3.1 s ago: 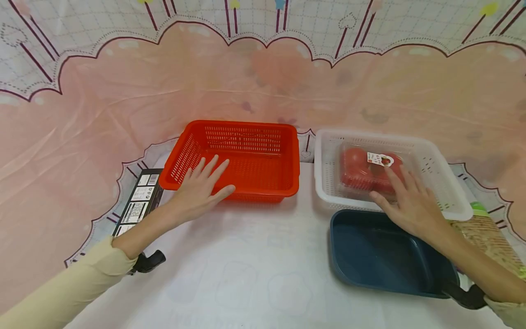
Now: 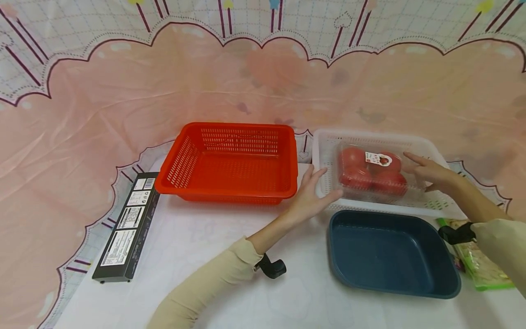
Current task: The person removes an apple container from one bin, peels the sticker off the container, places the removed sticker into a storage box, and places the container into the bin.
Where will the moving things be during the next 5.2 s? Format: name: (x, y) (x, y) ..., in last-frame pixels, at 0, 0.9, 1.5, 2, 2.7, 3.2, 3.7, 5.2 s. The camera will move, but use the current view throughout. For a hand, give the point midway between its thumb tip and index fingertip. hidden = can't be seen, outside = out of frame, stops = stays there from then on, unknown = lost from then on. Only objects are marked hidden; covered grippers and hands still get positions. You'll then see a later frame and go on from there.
clear plastic container of red fruit: (372, 171) (372, 171) (373, 170) (373, 169) (375, 165) (373, 164) (376, 161) (372, 156)
white fruit label sticker: (378, 159) (378, 159) (377, 159) (377, 157) (375, 153) (372, 152) (377, 147) (376, 143)
left hand: (328, 178) (324, 179) (324, 179) (323, 179) (324, 179) (323, 179) (323, 179) (311, 159)
right hand: (399, 158) (398, 162) (397, 162) (398, 160) (401, 148) (400, 145) (407, 142) (410, 145)

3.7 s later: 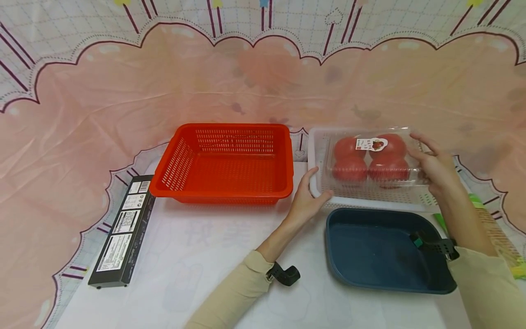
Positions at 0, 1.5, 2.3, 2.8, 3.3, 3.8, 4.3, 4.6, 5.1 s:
clear plastic container of red fruit: (371, 158) (366, 154) (359, 154) (348, 155) (326, 164) (296, 189) (262, 228) (250, 248) (250, 250)
white fruit label sticker: (372, 144) (370, 140) (363, 139) (354, 138) (330, 148) (298, 174) (263, 211) (251, 232) (251, 233)
left hand: (319, 178) (306, 158) (317, 128) (310, 130) (285, 141) (255, 171) (220, 212) (214, 232) (216, 234)
right hand: (402, 139) (405, 142) (399, 139) (392, 139) (365, 152) (330, 179) (295, 219) (281, 238) (277, 240)

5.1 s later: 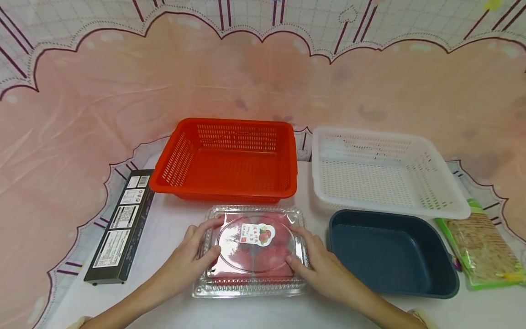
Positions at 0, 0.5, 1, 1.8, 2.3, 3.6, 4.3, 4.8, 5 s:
left hand: (219, 234) (218, 235) (218, 221) stops
right hand: (281, 241) (278, 242) (247, 234) (236, 233) (237, 231) stops

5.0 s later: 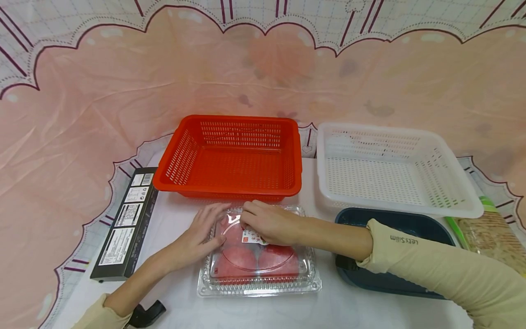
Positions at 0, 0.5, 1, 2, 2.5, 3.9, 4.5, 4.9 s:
white fruit label sticker: (255, 237) (254, 238) (255, 237) (256, 239) (257, 240) (260, 239) (263, 238) (265, 239)
right hand: (241, 227) (242, 228) (241, 230) (249, 233) (252, 234) (261, 241) (265, 244) (268, 245)

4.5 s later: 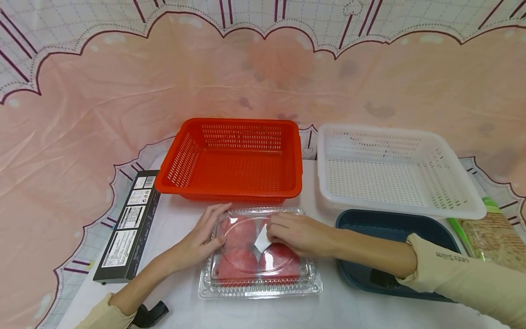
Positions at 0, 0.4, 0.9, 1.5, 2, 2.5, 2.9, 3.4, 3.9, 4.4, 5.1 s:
white fruit label sticker: (263, 239) (265, 240) (271, 242) (278, 244) (298, 254) (356, 238) (377, 241) (383, 249) (381, 248) (380, 253) (383, 255)
right hand: (266, 246) (269, 246) (277, 249) (286, 252) (299, 251) (354, 234) (375, 239) (377, 248) (374, 249) (374, 250) (354, 224)

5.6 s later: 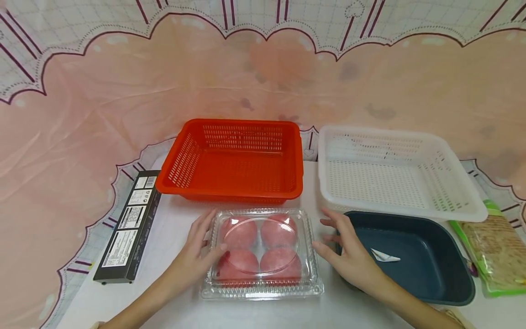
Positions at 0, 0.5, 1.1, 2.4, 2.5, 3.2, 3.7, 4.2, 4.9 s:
clear plastic container of red fruit: (261, 252) (260, 252) (260, 251) (262, 243) (261, 235) (247, 148) (236, 144) (236, 155) (236, 159)
left hand: (218, 226) (218, 240) (219, 251) (214, 245) (213, 238) (208, 150) (204, 140) (206, 153) (206, 159)
right hand: (310, 227) (298, 243) (291, 252) (299, 245) (299, 237) (275, 151) (254, 140) (251, 155) (251, 164)

